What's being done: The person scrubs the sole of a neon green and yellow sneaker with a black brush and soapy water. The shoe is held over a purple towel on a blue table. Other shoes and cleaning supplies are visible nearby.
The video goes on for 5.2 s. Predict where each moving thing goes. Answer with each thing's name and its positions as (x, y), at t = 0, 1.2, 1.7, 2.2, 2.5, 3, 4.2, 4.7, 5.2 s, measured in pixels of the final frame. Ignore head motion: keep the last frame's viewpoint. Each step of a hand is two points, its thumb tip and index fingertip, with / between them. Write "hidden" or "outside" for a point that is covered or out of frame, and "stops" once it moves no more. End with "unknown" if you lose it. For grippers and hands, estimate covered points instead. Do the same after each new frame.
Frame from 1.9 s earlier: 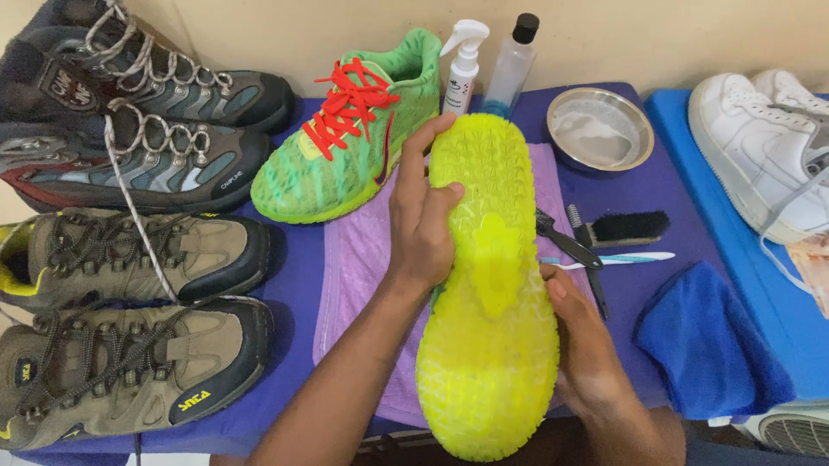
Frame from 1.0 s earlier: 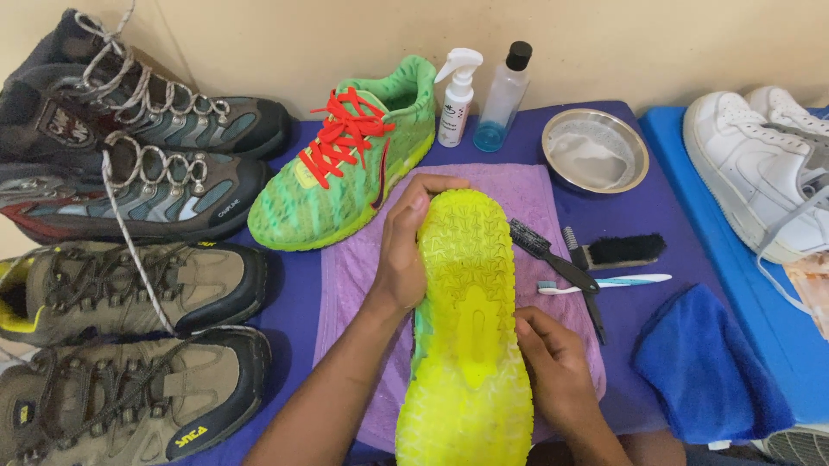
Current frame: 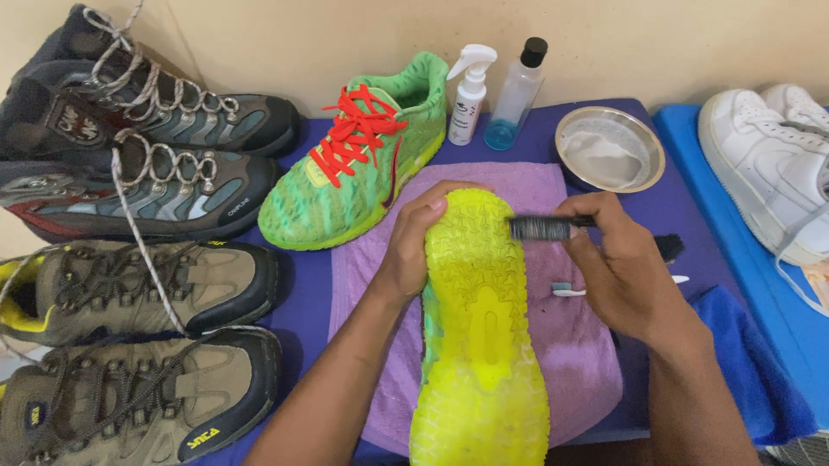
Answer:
black plastic scrub brush: (570, 227) (530, 228) (538, 255) (532, 285) (532, 297) (624, 164) (553, 223) (552, 224) (553, 239)
right hand: (573, 234)/(559, 217) (501, 231)/(530, 204) (510, 260)/(551, 251) (499, 298)/(550, 292) (500, 313)/(547, 300) (631, 172)/(629, 157) (521, 232)/(564, 206) (518, 236)/(549, 219) (522, 256)/(548, 230)

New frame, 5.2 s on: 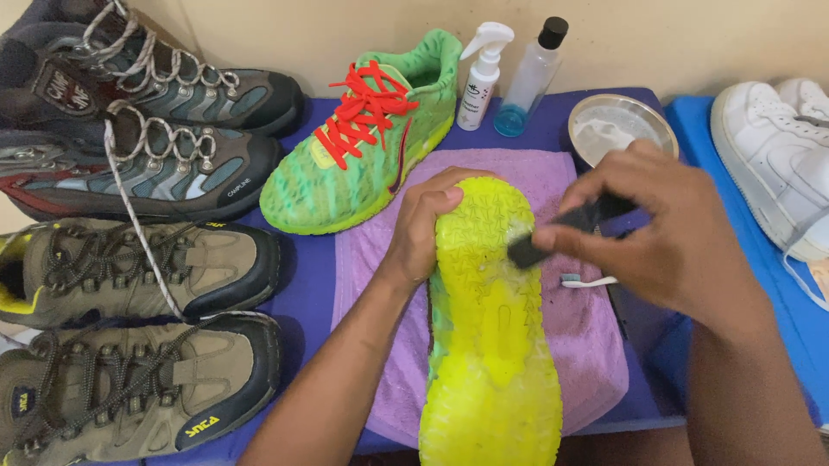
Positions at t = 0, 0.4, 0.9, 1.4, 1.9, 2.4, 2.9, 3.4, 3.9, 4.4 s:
black plastic scrub brush: (573, 227) (567, 243) (580, 221) (569, 314) (583, 266) (562, 317) (570, 287) (536, 245) (530, 264) (517, 273)
right hand: (537, 244)/(566, 218) (526, 268)/(549, 238) (542, 235)/(578, 204) (537, 354)/(549, 322) (547, 281)/(568, 259) (536, 354)/(546, 325) (539, 305)/(556, 286) (491, 263)/(525, 231) (479, 281)/(514, 249) (458, 312)/(494, 266)

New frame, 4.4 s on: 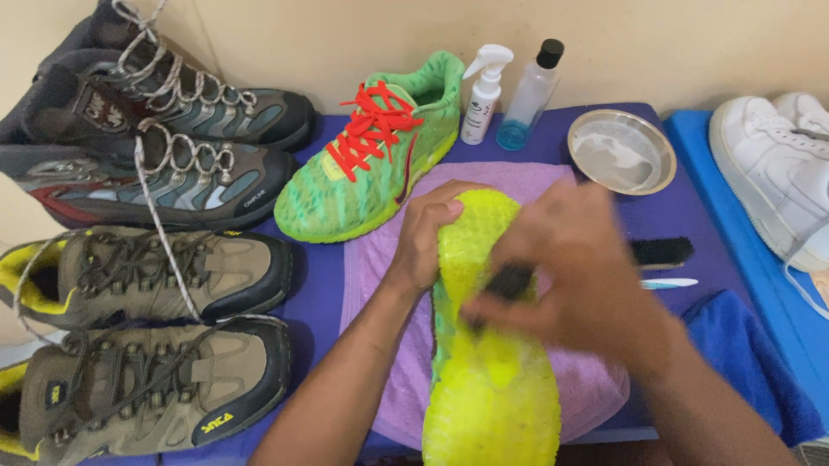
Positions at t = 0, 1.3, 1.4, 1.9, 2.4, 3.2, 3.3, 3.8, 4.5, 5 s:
black plastic scrub brush: (514, 280) (541, 208) (531, 225) (525, 241) (534, 235) (562, 221) (548, 263) (530, 261) (537, 249) (551, 244)
right hand: (459, 316)/(493, 273) (486, 213)/(545, 194) (477, 234)/(535, 208) (460, 261)/(532, 226) (468, 247)/(542, 218) (503, 221)/(570, 210) (482, 279)/(548, 249) (468, 260)/(535, 248) (472, 256)/(551, 235) (492, 244)/(570, 227)

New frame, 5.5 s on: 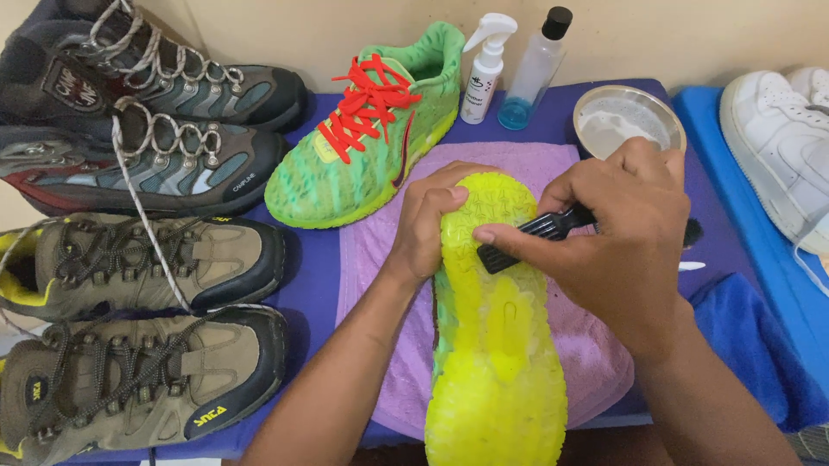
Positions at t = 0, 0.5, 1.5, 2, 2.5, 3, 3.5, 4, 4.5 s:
black plastic scrub brush: (543, 230) (544, 221) (518, 248) (520, 225) (512, 277) (521, 234) (539, 184) (525, 208) (522, 205)
right hand: (476, 229)/(559, 215) (482, 222)/(556, 205) (453, 261)/(521, 233) (456, 232)/(524, 209) (445, 301)/(508, 267) (460, 246)/(521, 213) (482, 154)/(544, 166) (466, 182)/(526, 192) (469, 187)/(519, 193)

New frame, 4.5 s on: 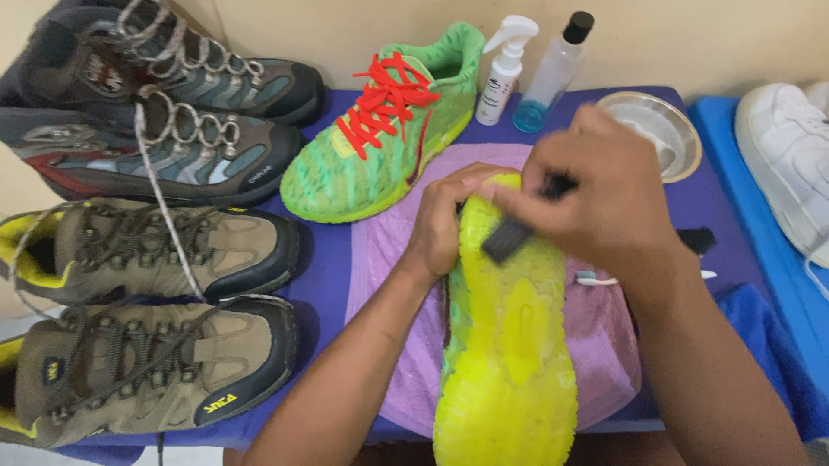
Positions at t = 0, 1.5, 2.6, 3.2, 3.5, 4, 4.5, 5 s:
black plastic scrub brush: (539, 207) (541, 193) (538, 175) (673, 124) (658, 157) (714, 114) (659, 148) (592, 173)
right hand: (486, 187)/(536, 194) (486, 183)/(536, 179) (488, 146)/(539, 162) (700, 120)/(680, 110) (664, 164)/(668, 149) (715, 129)/(733, 106) (654, 142)/(670, 133) (555, 183)/(603, 168)

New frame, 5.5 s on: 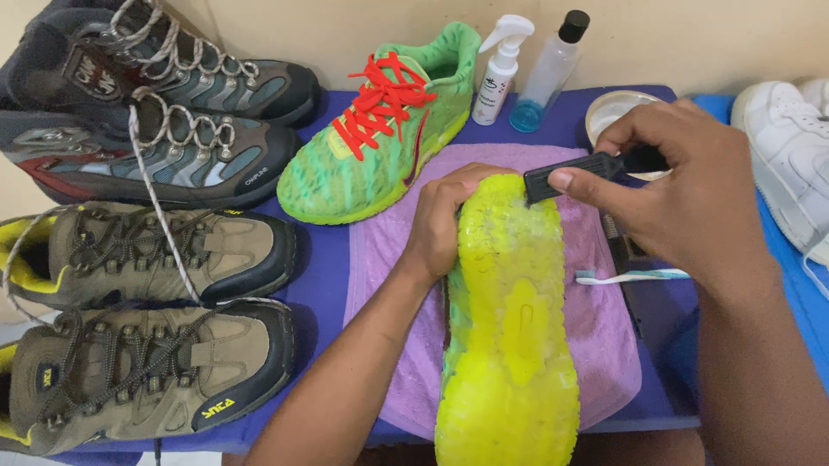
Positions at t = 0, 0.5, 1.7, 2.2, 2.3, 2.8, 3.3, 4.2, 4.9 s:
black plastic scrub brush: (593, 168) (601, 170) (550, 192) (540, 202) (544, 192) (540, 218) (534, 196) (547, 194) (526, 248)
right hand: (553, 180)/(610, 164) (565, 177)/(610, 164) (509, 205)/(555, 186) (500, 225)/(545, 191) (505, 210)/(551, 185) (505, 244)/(545, 206) (494, 216)/(548, 190) (501, 207)/(558, 184) (485, 280)/(530, 245)

